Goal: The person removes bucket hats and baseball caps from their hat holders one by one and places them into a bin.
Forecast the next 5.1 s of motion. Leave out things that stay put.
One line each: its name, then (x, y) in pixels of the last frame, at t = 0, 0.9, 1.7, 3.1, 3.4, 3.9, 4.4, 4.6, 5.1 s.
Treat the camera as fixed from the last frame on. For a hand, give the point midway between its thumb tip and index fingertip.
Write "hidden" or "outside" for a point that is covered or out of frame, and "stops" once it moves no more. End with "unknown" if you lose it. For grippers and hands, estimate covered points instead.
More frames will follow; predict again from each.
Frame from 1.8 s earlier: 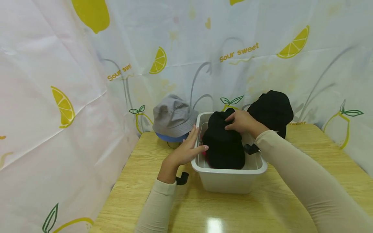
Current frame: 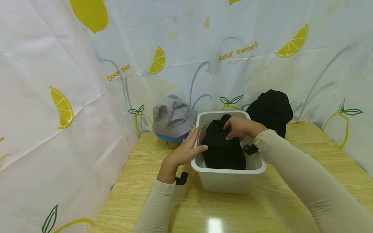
right hand: (222, 135) (225, 126) (236, 110) (265, 93) (267, 94) (272, 93) stops

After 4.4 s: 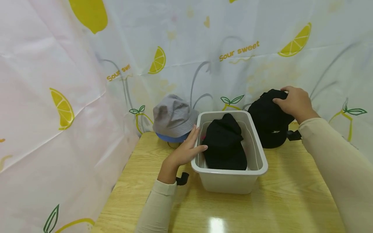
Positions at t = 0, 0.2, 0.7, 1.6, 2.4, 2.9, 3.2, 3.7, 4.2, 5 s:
black baseball cap with white logo: (270, 118) (270, 117) (272, 115) (277, 113) (278, 110) (278, 111) (280, 111) (285, 111) (287, 109) (276, 110)
right hand: (275, 94) (275, 93) (274, 91) (283, 81) (282, 77) (285, 75) (285, 74) (287, 72) (288, 70) (280, 72)

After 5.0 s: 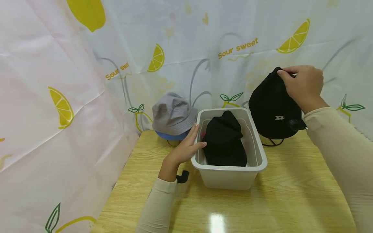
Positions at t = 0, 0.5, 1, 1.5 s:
black baseball cap with white logo: (274, 106) (273, 99) (275, 91) (266, 87)
right hand: (279, 68) (283, 59) (287, 49) (280, 41)

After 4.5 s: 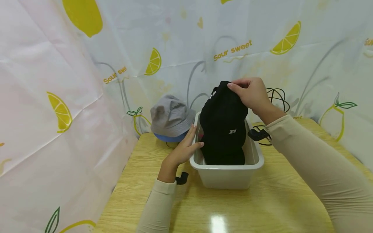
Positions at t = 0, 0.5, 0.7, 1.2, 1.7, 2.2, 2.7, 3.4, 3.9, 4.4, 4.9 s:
black baseball cap with white logo: (224, 119) (224, 130) (224, 132) (223, 137) (223, 137) (223, 140) (222, 141) stops
right hand: (226, 84) (225, 94) (225, 97) (222, 103) (217, 112) (213, 127) (212, 130) (213, 134) (213, 136) (213, 136) (214, 129)

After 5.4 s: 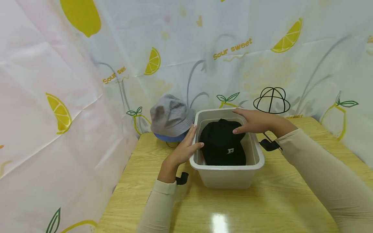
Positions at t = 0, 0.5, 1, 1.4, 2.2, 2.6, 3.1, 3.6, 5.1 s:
left hand: (196, 133) (196, 133) (194, 134) (195, 134) (191, 124) (180, 109) (168, 103) (163, 96) (160, 97)
right hand: (229, 120) (241, 124) (246, 129) stops

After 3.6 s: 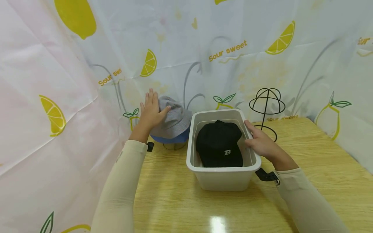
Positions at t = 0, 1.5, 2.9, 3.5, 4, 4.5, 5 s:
gray bucket hat: (171, 117) (171, 116) (175, 99) (186, 94) (198, 94) (208, 96) (216, 104)
left hand: (159, 98) (156, 99) (160, 78) (170, 71) (176, 69) (186, 78) (193, 89)

